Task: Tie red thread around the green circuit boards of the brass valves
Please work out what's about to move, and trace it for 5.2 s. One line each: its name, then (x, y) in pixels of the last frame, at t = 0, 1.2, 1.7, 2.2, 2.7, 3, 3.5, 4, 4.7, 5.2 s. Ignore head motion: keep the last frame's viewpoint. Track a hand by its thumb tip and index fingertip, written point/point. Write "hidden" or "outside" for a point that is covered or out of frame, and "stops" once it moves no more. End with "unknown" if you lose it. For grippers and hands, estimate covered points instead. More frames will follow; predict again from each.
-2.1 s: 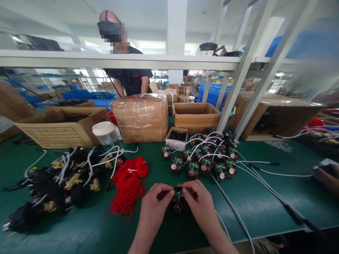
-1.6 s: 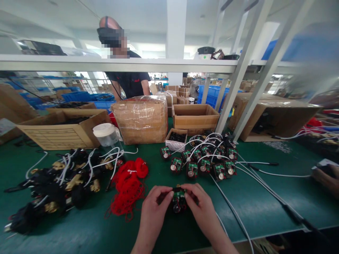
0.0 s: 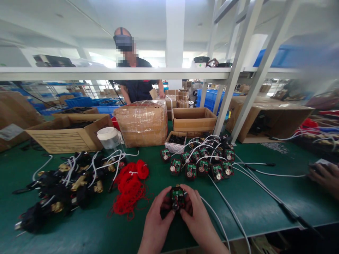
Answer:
right hand: (186, 213)/(180, 188) (169, 138)/(171, 136) (169, 137)/(172, 135) (172, 135)/(174, 134) (193, 188)/(193, 187) (188, 202)/(190, 191) (187, 204)/(185, 201) (183, 202)/(182, 205) (183, 201)/(182, 195) (183, 200)/(184, 205)

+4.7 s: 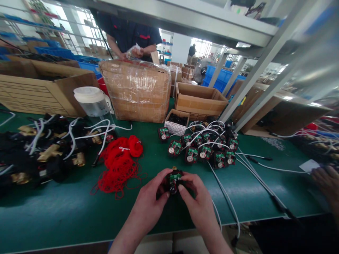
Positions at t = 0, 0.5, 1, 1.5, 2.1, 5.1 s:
left hand: (165, 195)/(171, 172) (165, 195)/(171, 172) (166, 195)/(171, 171) (166, 195)/(171, 171) (165, 196)/(171, 172) (58, 178)/(24, 179)
right hand: (182, 187)/(181, 181) (182, 187)/(181, 191) (181, 186)/(182, 184) (184, 186)/(182, 188) (183, 187)/(182, 189) unknown

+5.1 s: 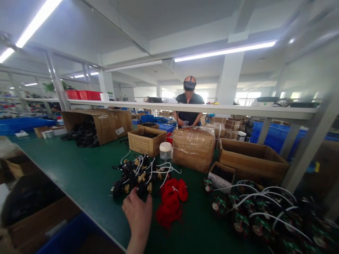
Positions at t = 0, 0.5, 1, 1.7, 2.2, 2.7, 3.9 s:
brass valve with green circuit board and white cable: (142, 190) (143, 188) (166, 166) (214, 236) (213, 251) (213, 253) (214, 249)
left hand: (146, 194)/(135, 189) (147, 189)/(143, 189) (169, 172)/(163, 165) (211, 235)/(219, 236) outside/(211, 225) outside/(218, 237) (177, 228)/(179, 236)

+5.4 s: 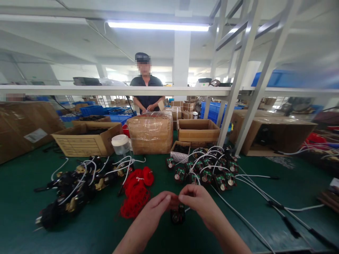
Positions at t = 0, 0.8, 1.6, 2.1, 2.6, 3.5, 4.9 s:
piece of red thread: (174, 202) (180, 215) (179, 214) (178, 206) (177, 204) (178, 204) (178, 200)
left hand: (172, 196)/(179, 200) (175, 218)/(178, 222) (175, 215)/(178, 221) (172, 205)/(176, 209) (171, 205)/(175, 209) (172, 205)/(175, 209) (171, 198)/(174, 198)
right hand: (179, 197)/(180, 200) (185, 217)/(185, 218) (184, 212)/(184, 213) (185, 207)/(183, 208) (184, 207)/(182, 211) (185, 205)/(183, 208) (186, 201)/(182, 199)

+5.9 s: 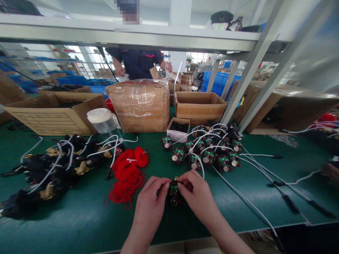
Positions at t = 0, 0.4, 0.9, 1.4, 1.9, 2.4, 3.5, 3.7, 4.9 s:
left hand: (166, 183)/(170, 184) (168, 188)/(171, 183) (168, 184)/(172, 184) (171, 183)/(171, 186) (170, 183)/(172, 187) (170, 183)/(171, 186) (166, 191)/(172, 184) (166, 193)/(171, 183) (168, 185)/(171, 184)

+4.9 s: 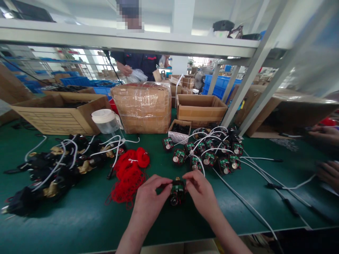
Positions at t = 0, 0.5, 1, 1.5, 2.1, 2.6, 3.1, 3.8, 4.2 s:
right hand: (188, 182)/(183, 181) (188, 187)/(186, 189) (189, 187)/(187, 189) (182, 186)/(180, 182) (183, 182)/(181, 185) (183, 180)/(181, 183) (183, 182)/(181, 181) (185, 180)/(182, 182) (181, 181)/(181, 184)

